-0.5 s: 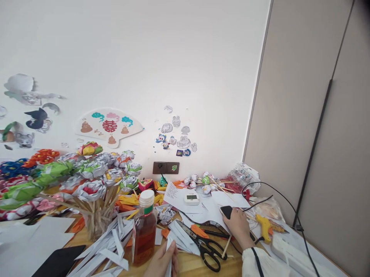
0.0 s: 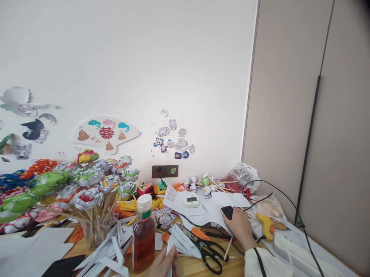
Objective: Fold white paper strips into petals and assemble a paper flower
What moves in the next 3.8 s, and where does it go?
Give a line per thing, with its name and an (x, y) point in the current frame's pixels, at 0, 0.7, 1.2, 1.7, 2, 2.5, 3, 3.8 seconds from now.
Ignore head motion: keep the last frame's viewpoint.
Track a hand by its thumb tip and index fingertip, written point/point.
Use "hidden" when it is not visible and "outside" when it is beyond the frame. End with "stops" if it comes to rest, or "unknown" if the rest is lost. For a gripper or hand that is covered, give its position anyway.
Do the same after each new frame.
stack of folded white paper strips: (170, 255) (170, 254) (170, 253) (169, 253) (168, 259) (166, 263) (166, 261) (167, 258)
right hand: (228, 215)/(234, 209) (228, 215)/(233, 210) (228, 215)/(233, 210) (220, 210)/(222, 204) (181, 245)/(173, 239) outside/(165, 241) (171, 260)/(163, 242) (167, 264)/(164, 256)

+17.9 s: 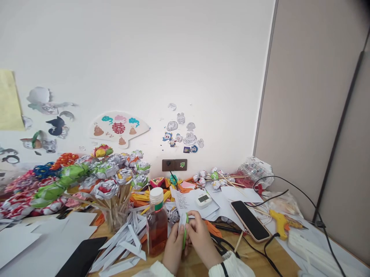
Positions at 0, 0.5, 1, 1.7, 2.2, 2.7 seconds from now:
stack of folded white paper strips: (182, 229) (184, 231) (185, 232) (181, 231) (183, 236) (183, 230)
right hand: (186, 224)/(186, 217) (185, 223)/(188, 222) (187, 222)/(185, 216) (180, 254)/(181, 216) (185, 264)/(182, 216) (185, 267)/(182, 217)

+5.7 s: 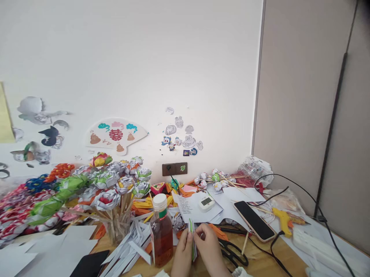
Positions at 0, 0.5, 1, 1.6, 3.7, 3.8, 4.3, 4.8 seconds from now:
folded green paper strip: (193, 237) (190, 240) (190, 249) (193, 247) hidden hidden hidden hidden
left hand: (194, 232)/(194, 228) (191, 231)/(194, 232) (194, 231)/(192, 232) (196, 233)/(197, 240) unknown
right hand: (196, 233)/(196, 238) (196, 235)/(192, 225) (193, 267)/(186, 230) (194, 276)/(191, 222) (131, 271)/(122, 273) (131, 269)/(124, 271) (126, 269)/(121, 272) (123, 274)/outside

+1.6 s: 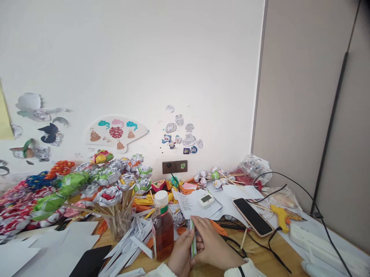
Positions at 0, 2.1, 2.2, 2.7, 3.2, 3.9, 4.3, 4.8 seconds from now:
handful of folded white paper strips: hidden (132, 246) (133, 247) (131, 245) (132, 244) (126, 249) (127, 255) (151, 243)
right hand: (195, 269)/(191, 218) (133, 264)/(124, 266) (133, 262)/(126, 264) (128, 263)/(123, 265) (125, 268)/(123, 271) (123, 262)/(122, 260) (118, 273)/outside (146, 239)/(148, 237)

